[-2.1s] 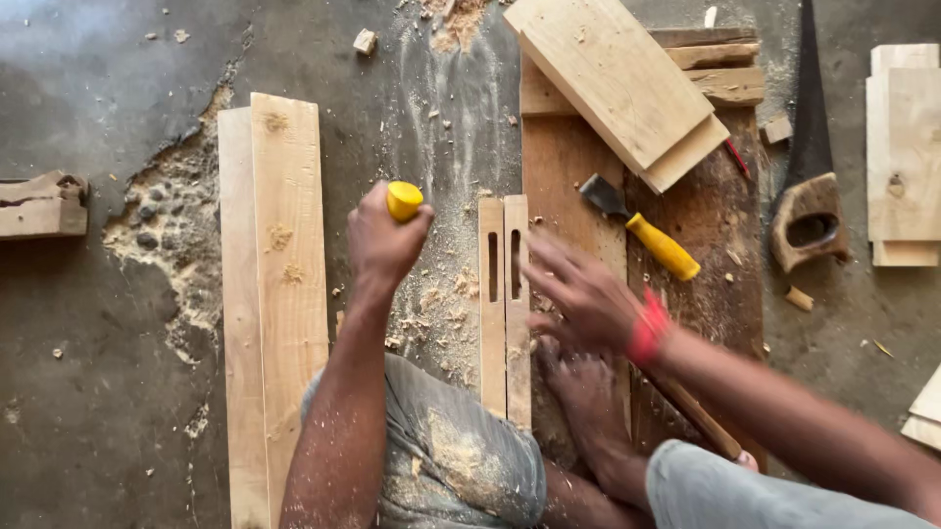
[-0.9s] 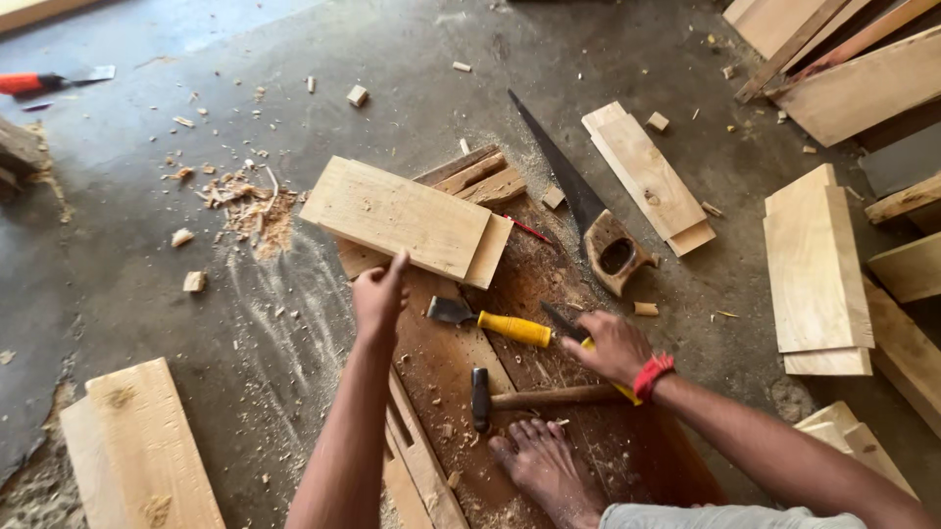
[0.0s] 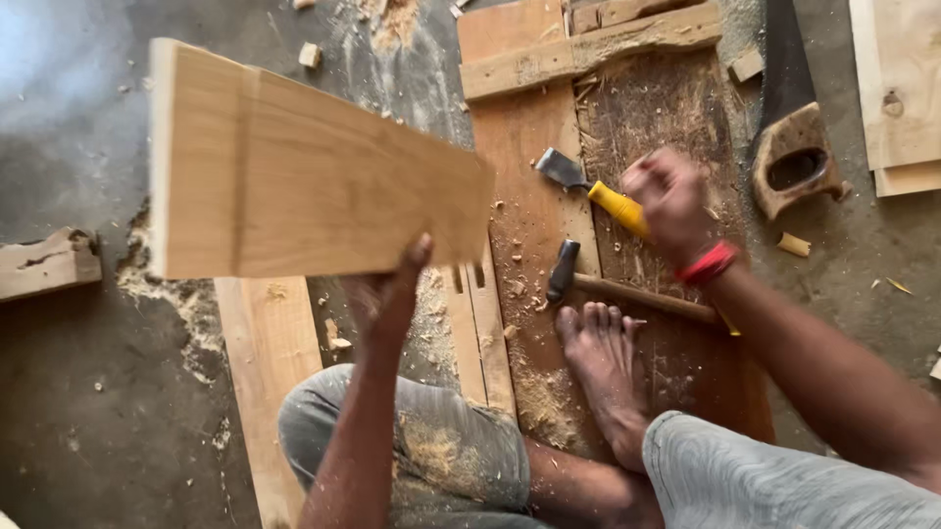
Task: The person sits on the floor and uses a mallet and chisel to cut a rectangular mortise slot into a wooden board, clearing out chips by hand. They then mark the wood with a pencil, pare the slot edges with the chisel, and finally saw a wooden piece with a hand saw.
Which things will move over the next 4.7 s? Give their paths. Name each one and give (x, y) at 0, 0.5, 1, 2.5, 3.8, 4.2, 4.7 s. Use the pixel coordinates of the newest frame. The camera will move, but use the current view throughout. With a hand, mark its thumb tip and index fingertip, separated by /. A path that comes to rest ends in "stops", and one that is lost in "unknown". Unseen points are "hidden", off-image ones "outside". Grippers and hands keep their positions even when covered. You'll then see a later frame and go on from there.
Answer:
wide pale wooden board with tenon ends: (324, 179) (347, 267) (374, 249) (372, 260) (378, 262) (444, 291) (277, 292)
red pencil: (623, 156) (549, 248) (549, 237) (510, 237) hidden (575, 246) (580, 261)
left hand: (423, 246)/(398, 223) (449, 281)/(424, 271) (467, 281)/(439, 269) (460, 284)/(432, 272) (406, 298)/(402, 283) (474, 318)/(363, 287) (371, 296)/(311, 288)
right hand: (635, 171)/(635, 180) (537, 250)/(541, 261) (542, 219)/(524, 233) (495, 226)/(489, 227) (564, 204)/(521, 202) (531, 266)/(521, 232) (571, 236)/(547, 237)

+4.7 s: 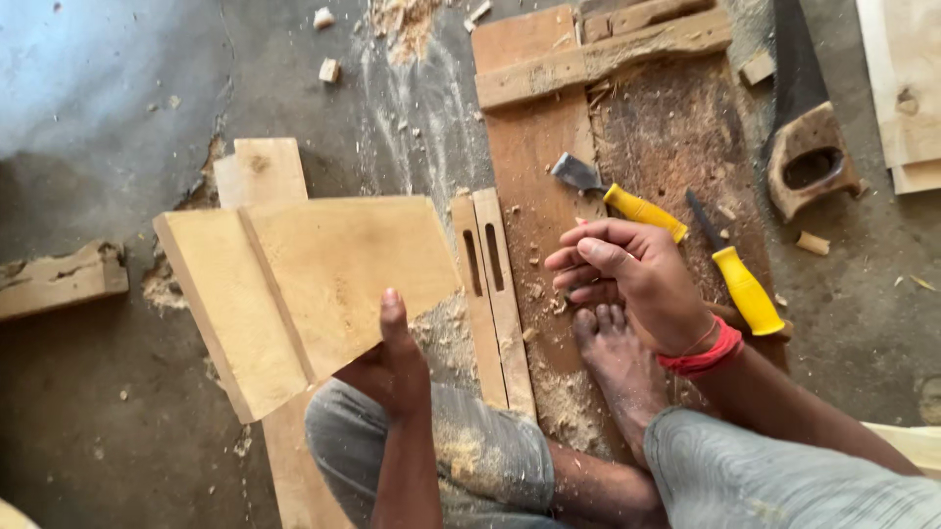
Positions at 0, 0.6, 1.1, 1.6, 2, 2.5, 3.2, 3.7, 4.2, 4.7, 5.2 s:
wide pale wooden board with tenon ends: (309, 291) (379, 258) (376, 259) (369, 271) (369, 272) (367, 272) (367, 272) (365, 239) (462, 219) (455, 201) (455, 196)
wide chisel with yellow handle: (623, 201) (623, 201) (623, 201) (623, 201) (623, 201) (623, 201) (623, 201) (623, 201) (620, 202) (600, 285) (599, 311)
red pencil: (607, 250) (602, 267) (556, 253) (503, 239) (501, 244) (502, 243) (504, 243) (601, 244) hidden hidden hidden
left hand: (393, 299)/(334, 292) (445, 293)/(403, 279) (439, 290)/(393, 276) (434, 296)/(388, 280) (434, 296)/(391, 281) (434, 296)/(387, 281) (434, 296)/(389, 282) (373, 272)/(340, 253) (434, 214)/(429, 207) (427, 197)/(416, 195) (562, 283)/(512, 201)
right hand: (590, 236)/(566, 237) (571, 260)/(552, 252) (525, 257)/(516, 243) (492, 232)/(483, 232) (489, 237)/(482, 237) (490, 237)/(483, 236) (493, 236)/(484, 236) (602, 210)/(579, 209) (673, 214)/(687, 199) (611, 288)/(602, 288) (601, 319)/(592, 313)

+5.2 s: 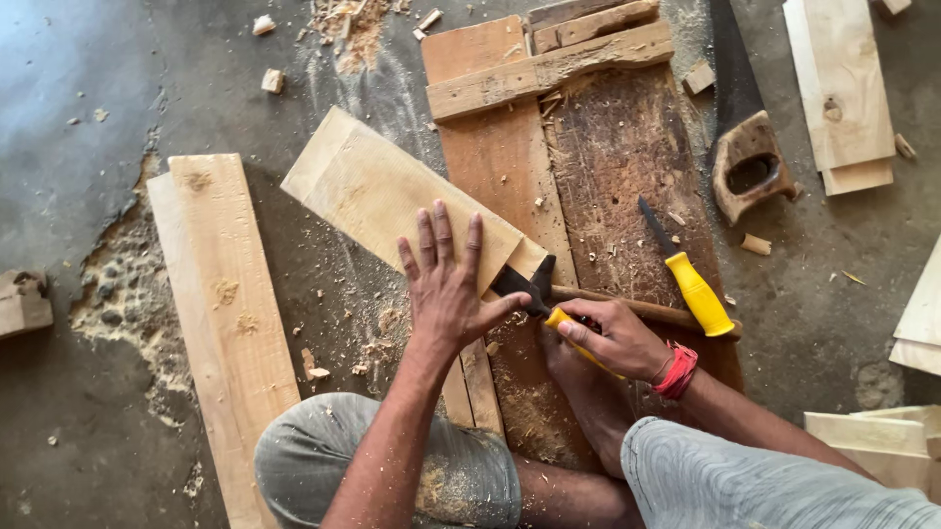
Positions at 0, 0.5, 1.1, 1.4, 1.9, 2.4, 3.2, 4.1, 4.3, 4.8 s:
wide pale wooden board with tenon ends: (412, 210) (412, 211) (410, 211) (409, 209) (410, 210) (409, 208) (409, 207) (467, 254) (472, 248) (389, 224)
wide chisel with yellow handle: (562, 320) (563, 311) (569, 314) (571, 313) (571, 312) (571, 311) (572, 310) (616, 298) (606, 288) (583, 309)
red pencil: hidden hidden hidden (553, 254) (551, 259) (547, 259) hidden (620, 282) (613, 277) hidden
left hand: (524, 293)/(470, 212) (524, 292)/(471, 215) (525, 292)/(472, 214) (526, 290)/(472, 214) (527, 289)/(473, 214) (528, 289)/(474, 214) (528, 286)/(473, 212) (443, 193)/(400, 217) (419, 206)/(373, 217) (318, 214)/(276, 241)
right hand: (564, 328)/(555, 321) (567, 320)/(555, 304) (580, 286)/(572, 281) (566, 256)/(553, 253) (549, 267)/(536, 255) (549, 268)/(542, 258) (559, 277)/(575, 280) (594, 296)/(605, 297) (585, 289)/(599, 284) (563, 321)/(564, 298)

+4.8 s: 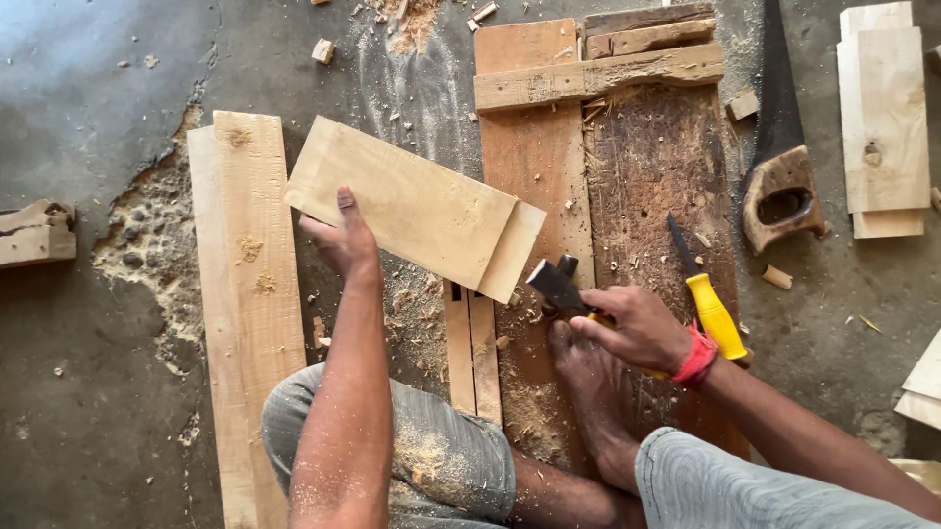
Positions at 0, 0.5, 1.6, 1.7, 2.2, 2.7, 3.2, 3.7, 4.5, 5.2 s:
wide pale wooden board with tenon ends: (415, 207) (413, 207) (420, 202) (419, 197) (398, 189) (435, 263) (429, 239) (442, 234) (420, 210) (419, 208)
wide chisel with yellow handle: (597, 316) (571, 295) (577, 307) (581, 308) (580, 306) (567, 294) (567, 309) (581, 301) (567, 321) (570, 318)
left hand: (348, 187)/(302, 209) (351, 184)/(305, 196) (345, 194)/(344, 189) (349, 189)/(342, 185) (346, 178)/(281, 174) (416, 178)/(333, 114) (403, 211)/(389, 224) (436, 217)/(390, 242) (516, 271)/(457, 206) (520, 277)/(459, 207)
right hand: (576, 325)/(578, 303) (545, 301)/(555, 287) (556, 310)/(565, 298) (561, 312)/(569, 302) (563, 314)/(568, 299) (542, 304)/(546, 287) (539, 304)/(541, 300) (558, 289)/(555, 291) (541, 322)/(562, 317) (542, 318)/(562, 314)

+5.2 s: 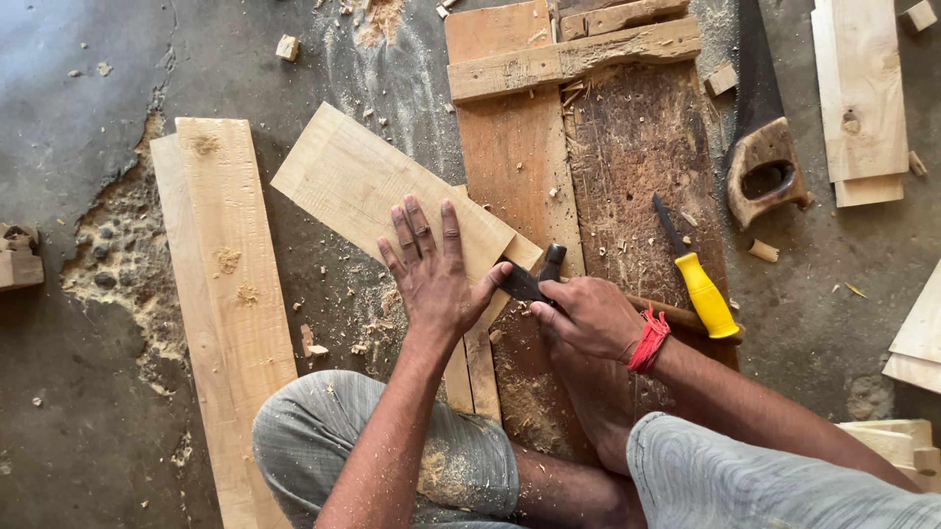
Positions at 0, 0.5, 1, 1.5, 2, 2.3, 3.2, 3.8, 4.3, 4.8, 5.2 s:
wide pale wooden board with tenon ends: (400, 206) (401, 207) (400, 206) (407, 218) (410, 220) (392, 206) (459, 94) (442, 95) (436, 101) stops
wide chisel with yellow handle: (562, 307) (566, 313) (565, 312) (573, 315) (588, 245) (610, 246) stops
red pencil: hidden (564, 260) (540, 264) (576, 299) (606, 253) (628, 221) stops
hand saw with wooden handle: (759, 106) (759, 106) (759, 106) (759, 106) (759, 106) (759, 106) (766, 71) outside (596, 142) (611, 186) (632, 207)
left hand: (508, 270)/(442, 203) (510, 269)/(442, 203) (509, 268)/(444, 203) (494, 248)/(430, 194) (447, 225)/(410, 174) (465, 206)/(423, 167) (513, 105)/(499, 58) (483, 92)/(480, 70) (483, 88)/(549, 56) (478, 83)/(549, 52) (479, 81)/(548, 49)
right hand: (534, 310)/(553, 304) (561, 260)/(548, 253) (536, 268)/(533, 265) (563, 303)/(567, 310) (565, 262)/(579, 227) (554, 331)/(562, 304) (752, 152)/(749, 154) (809, 94)/(856, 82) (591, 265)/(617, 242) (607, 306)/(639, 248) (626, 310)/(648, 239)

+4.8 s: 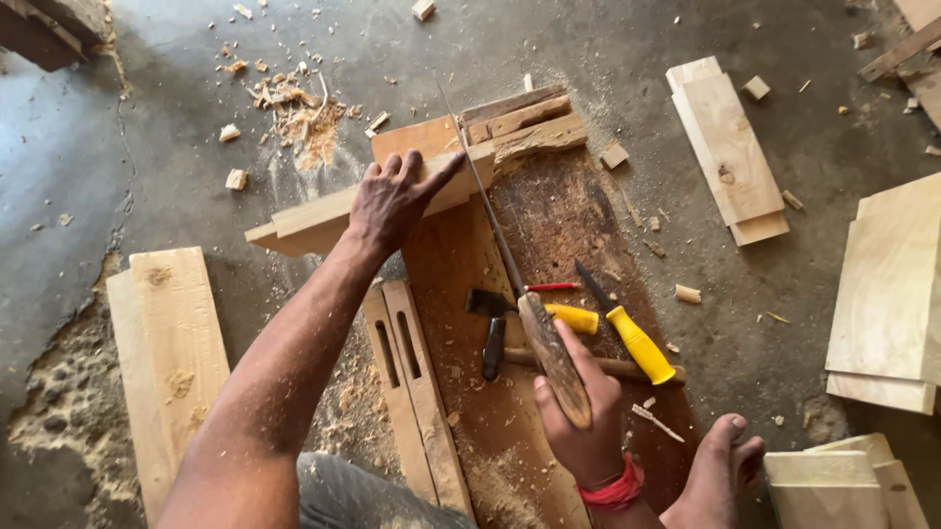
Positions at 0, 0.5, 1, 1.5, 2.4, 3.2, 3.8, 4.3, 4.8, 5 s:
hand saw with wooden handle: (509, 264) (518, 281) (483, 184) (462, 150) (484, 174) (535, 287) (542, 333) (542, 320) (521, 299) (517, 209)
left hand: (409, 186)/(462, 154) (410, 184)/(462, 152) (426, 191)/(409, 163) (437, 198)/(408, 184) (435, 186)/(410, 179) (449, 191)/(416, 175) stops
right hand: (542, 370)/(557, 312) (554, 371)/(555, 304) (521, 292)/(528, 234) (705, 420)/(730, 426) (505, 252)/(515, 197) (600, 379)/(624, 342) (724, 428)/(753, 455) (726, 420)/(752, 457) (723, 423)/(738, 444) (648, 316)/(689, 311)

